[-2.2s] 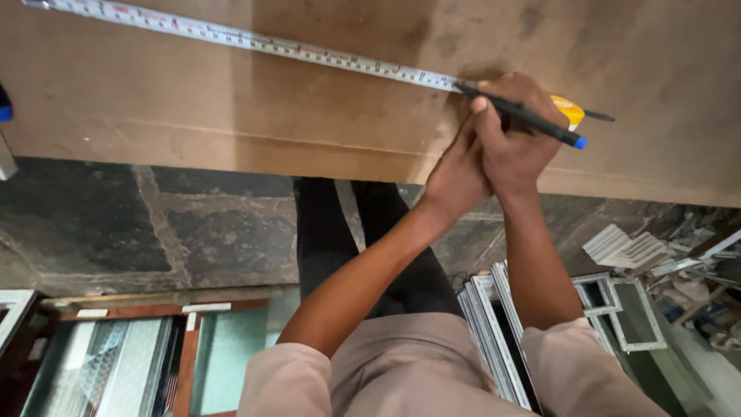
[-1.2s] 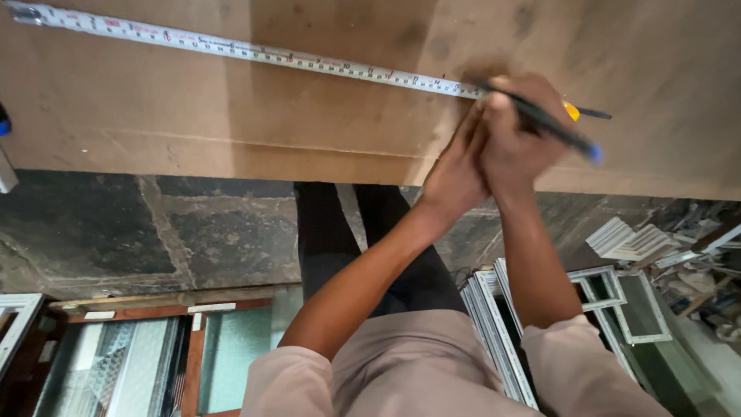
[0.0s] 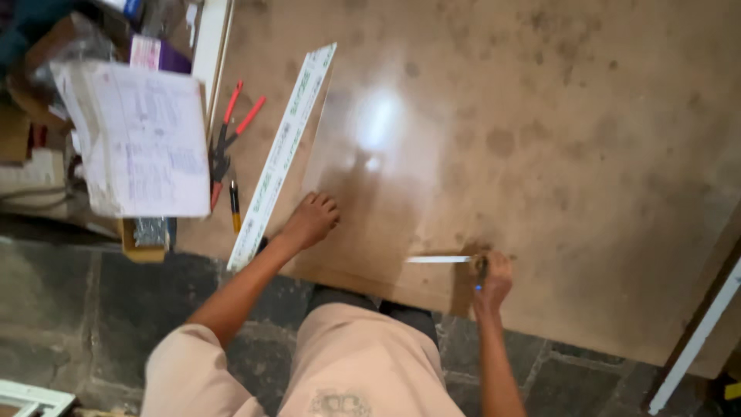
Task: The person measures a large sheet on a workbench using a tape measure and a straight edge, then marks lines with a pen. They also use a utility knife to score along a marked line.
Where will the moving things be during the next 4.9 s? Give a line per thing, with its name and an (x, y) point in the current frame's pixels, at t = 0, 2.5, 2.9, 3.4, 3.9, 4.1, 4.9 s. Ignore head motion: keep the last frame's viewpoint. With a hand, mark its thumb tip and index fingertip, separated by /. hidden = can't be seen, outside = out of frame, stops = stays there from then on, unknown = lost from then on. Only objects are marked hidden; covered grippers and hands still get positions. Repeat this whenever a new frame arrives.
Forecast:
yellow and white tape measure: (478, 262) (469, 16) (484, 16) (481, 0) outside stops
black marker pen with blue end: (480, 275) (474, 17) (487, 18) (496, 0) outside outside outside
left hand: (336, 225)/(336, 219) outside (473, 43)/(466, 10) (480, 44)/(473, 12) (483, 42)/(472, 19) stops
right hand: (474, 257)/(483, 254) (459, 20)/(473, 6) (476, 16)/(493, 2) outside outside (480, 1)/outside outside

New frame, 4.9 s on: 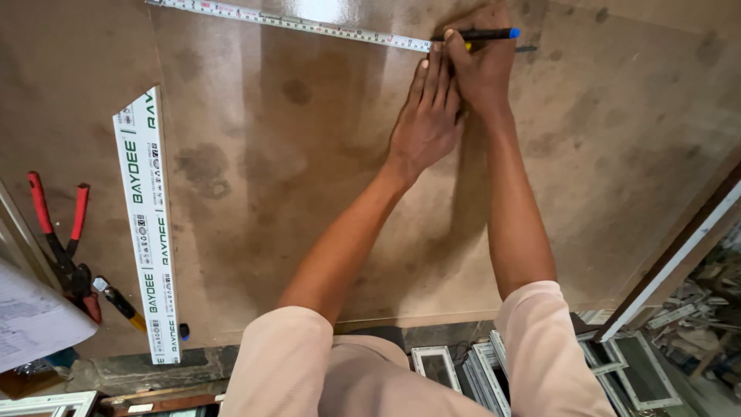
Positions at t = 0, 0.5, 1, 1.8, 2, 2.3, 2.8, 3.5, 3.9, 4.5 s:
yellow and white tape measure: (467, 46) (467, 46) (471, 54) (288, 320) (250, 318) (187, 311) (155, 314) (141, 281) stops
black marker pen with blue end: (477, 35) (479, 41) (486, 63) (319, 314) (286, 297) (224, 284) (190, 295) (216, 342) (222, 313) (72, 154)
black and blue pen cap: (184, 331) (184, 331) (184, 331) (184, 331) (184, 331) (184, 331) (172, 352) (152, 387) (171, 362) hidden
black and amber glass cutter: (120, 305) (120, 305) (120, 305) (120, 305) (120, 305) (120, 305) (120, 305) (120, 305) (120, 305) (93, 244)
left hand: (464, 110)/(447, 65) (465, 110)/(449, 65) (458, 114)/(456, 62) (268, 347)/(271, 328) (221, 347)/(210, 331) (145, 362)/(132, 356) (149, 362)/(138, 357) outside (139, 410)/outside (80, 279)/(73, 273)
right hand: (451, 34)/(455, 32) (455, 37)/(460, 35) (470, 77)/(477, 63) (283, 351)/(292, 346) (237, 351)/(249, 345) (169, 344)/(168, 342) (131, 356)/(133, 352) outside/(147, 415) (153, 382)/(154, 384) (127, 325)/(143, 310)

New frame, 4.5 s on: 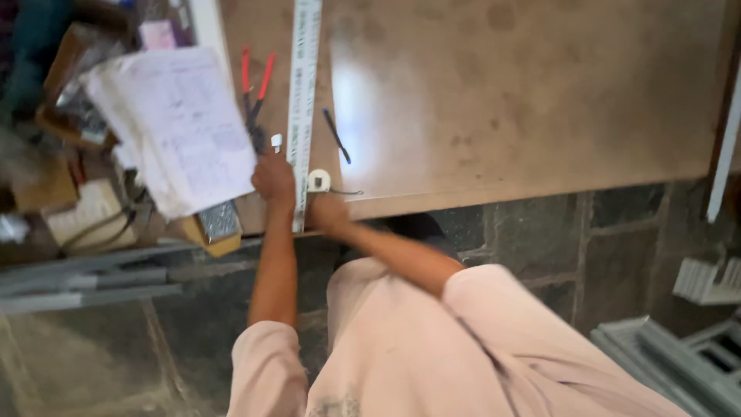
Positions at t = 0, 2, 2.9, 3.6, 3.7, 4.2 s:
white BAYDEE profile strip: (303, 93) (454, 78) (287, 12) (250, 26) stops
long white straight edge: (729, 139) (729, 139) (729, 139) (581, 57) (534, 56) (450, 42)
black and amber glass cutter: (277, 147) (479, 171) hidden hidden hidden hidden
left hand: (278, 155)/(270, 157) outside (450, 38)/(447, 13) (431, 81)/(421, 53) (438, 67)/(427, 40) (472, 22)/outside
right hand: (301, 215)/(309, 207) (475, 146)/(487, 146) (702, 162)/(716, 168) (524, 200)/(539, 203) (491, 201)/(506, 204) (445, 174)/(461, 173)

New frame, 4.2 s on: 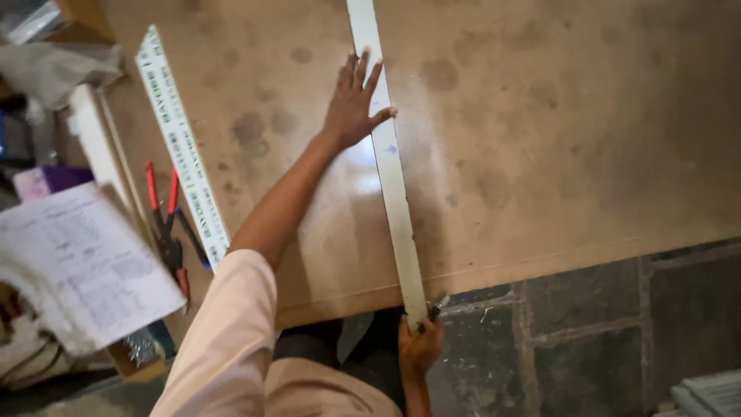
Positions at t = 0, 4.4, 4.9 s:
long white straight edge: (383, 133) (398, 144) (399, 143)
right hand: (406, 316)/(423, 318) (410, 310)/(426, 299) (411, 309)/(427, 298)

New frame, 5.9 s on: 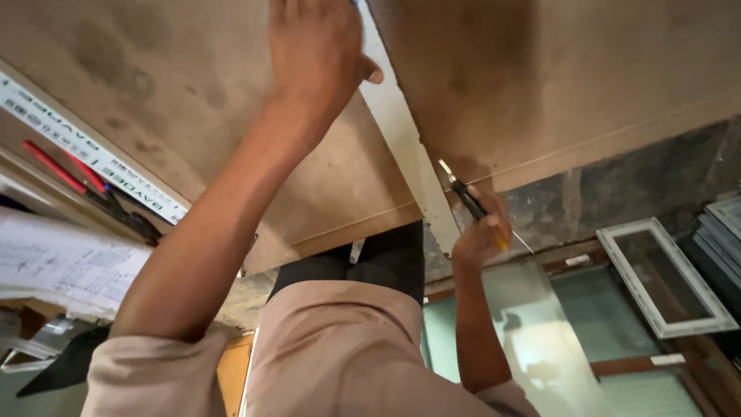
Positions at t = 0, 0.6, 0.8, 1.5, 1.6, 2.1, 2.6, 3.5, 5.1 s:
long white straight edge: (376, 70) (377, 48) (378, 46) (374, 31) (370, 19) outside outside outside hidden
black and amber glass cutter: (472, 204) (459, 188) (458, 185) (453, 175) (452, 170) (434, 166) outside hidden (513, 235)
left hand: (377, 72)/(342, 19) (368, 64)/(339, 20) (370, 63)/(338, 15) (370, 67)/(341, 0) (379, 63)/outside (379, 90)/outside outside outside unknown
right hand: (495, 227)/(475, 190) (468, 205)/(466, 186) (465, 204)/(464, 184) (462, 190)/(458, 171) (462, 196)/(457, 178) (445, 177)/(444, 160) outside outside (506, 218)/(508, 198)

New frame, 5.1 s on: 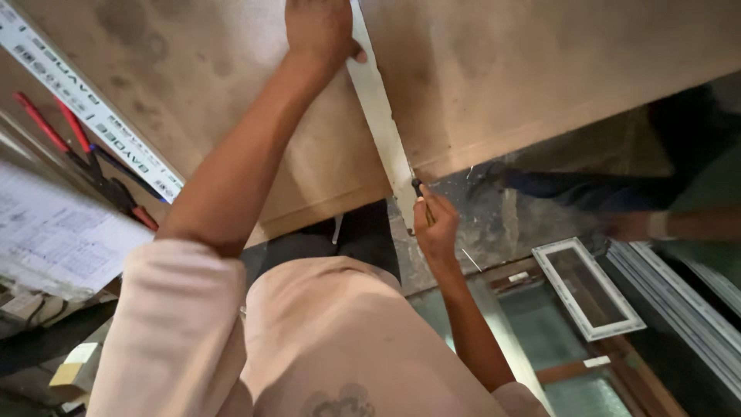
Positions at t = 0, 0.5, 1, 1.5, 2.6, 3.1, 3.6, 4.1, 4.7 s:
long white straight edge: hidden outside (343, 22) outside (241, 106) stops
black and amber glass cutter: (423, 200) (437, 211) (421, 172) (329, 82) (286, 118) stops
large clear glass sheet: (463, 64) (463, 64) (463, 64) (463, 64) outside outside outside outside outside
right hand: (420, 197)/(421, 182) (438, 247)/(439, 235) (417, 230)/(414, 215) (317, 176)/(311, 168) (365, 199)/(370, 164) (452, 189)/(458, 147) (451, 197)/(452, 162) (441, 215)/(432, 184) (343, 239)/(339, 230)

